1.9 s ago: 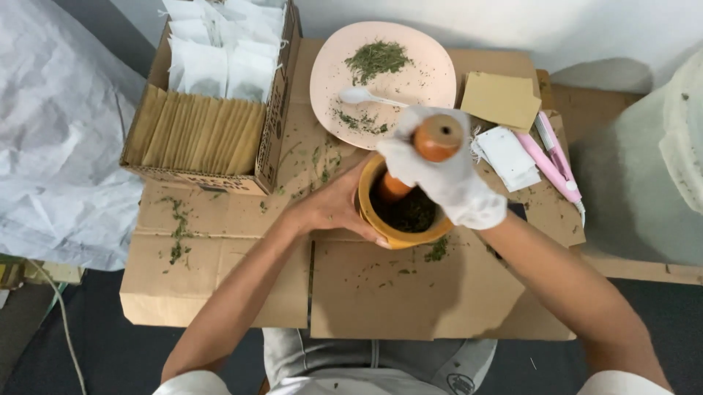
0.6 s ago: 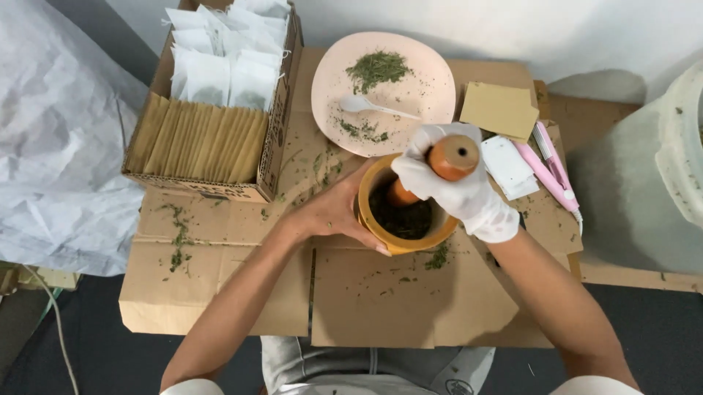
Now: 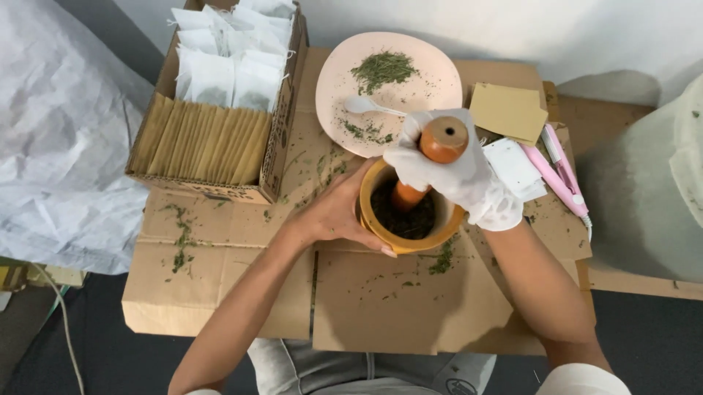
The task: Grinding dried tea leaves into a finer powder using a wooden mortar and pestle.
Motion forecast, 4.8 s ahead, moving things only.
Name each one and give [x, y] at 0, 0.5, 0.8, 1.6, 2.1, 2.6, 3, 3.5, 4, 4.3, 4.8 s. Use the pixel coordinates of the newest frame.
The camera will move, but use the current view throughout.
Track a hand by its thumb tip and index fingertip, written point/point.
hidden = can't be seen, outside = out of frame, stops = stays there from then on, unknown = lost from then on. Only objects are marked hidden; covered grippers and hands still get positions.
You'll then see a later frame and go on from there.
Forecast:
orange-brown wooden pestle: [425, 169] [437, 175] [452, 172] [425, 179] [430, 175] [439, 168] [436, 168] [436, 168] [430, 173] [437, 170] [422, 182]
left hand: [390, 256]/[402, 163] [396, 252]/[398, 151] [400, 254]/[397, 152] [403, 249]/[392, 150] [400, 250]/[388, 150] [397, 249]/[382, 150] [399, 250]/[386, 146] [400, 248]/[389, 145] stops
right hand: [402, 130]/[422, 143] [403, 163]/[421, 166] [405, 166]/[423, 164] [380, 167]/[403, 179] [407, 147]/[421, 154] [409, 160]/[423, 164] [402, 157]/[424, 171] [422, 196]/[425, 161] [391, 167]/[409, 171] [398, 157]/[420, 168] [386, 166]/[406, 169]

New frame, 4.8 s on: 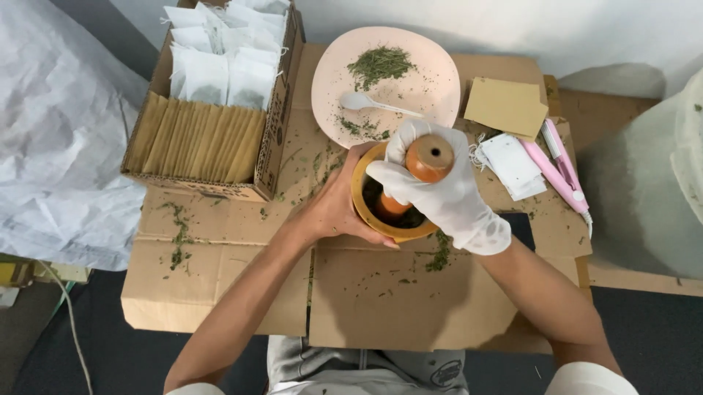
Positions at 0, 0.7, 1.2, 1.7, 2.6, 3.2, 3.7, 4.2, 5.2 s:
orange-brown wooden pestle: [411, 181] [404, 179] [426, 159] [432, 185] [393, 179] [401, 193] [433, 201] [416, 191] [410, 205]
left hand: [393, 247]/[383, 143] [391, 244]/[386, 139] [392, 246]/[387, 141] [389, 248]/[388, 145] [388, 247]/[392, 146] [388, 251]/[392, 153] [388, 248]/[392, 143] [385, 250]/[388, 150] [377, 255]/[382, 154]
right hand: [374, 165]/[394, 168] [367, 157]/[383, 162] [386, 127]/[411, 135] [399, 165]/[421, 178] [407, 143]/[427, 153] [363, 179]/[388, 191] [392, 203]/[411, 209] [394, 188]/[410, 186] [373, 193]/[393, 196]

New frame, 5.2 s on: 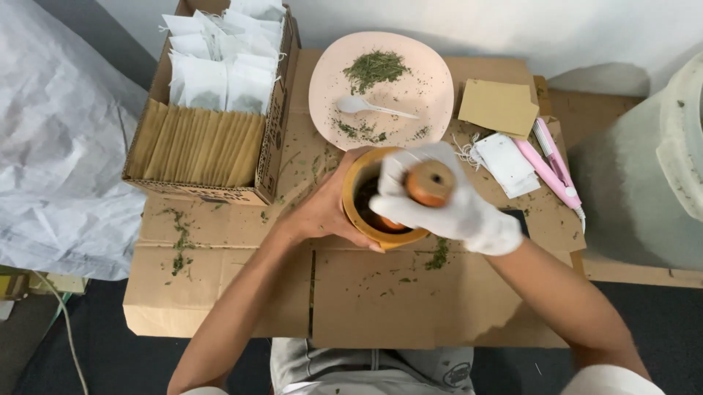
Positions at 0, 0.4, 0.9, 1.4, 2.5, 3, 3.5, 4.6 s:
orange-brown wooden pestle: [411, 202] [397, 171] [432, 164] [429, 202] [431, 209] [419, 207] [412, 204] [499, 170]
right hand: [375, 191]/[394, 194] [383, 143]/[391, 145] [412, 136]/[428, 147] [395, 192]/[408, 194] [407, 203]/[421, 208] [401, 201]/[416, 207] [381, 212]/[395, 218] [528, 137]/[535, 159]

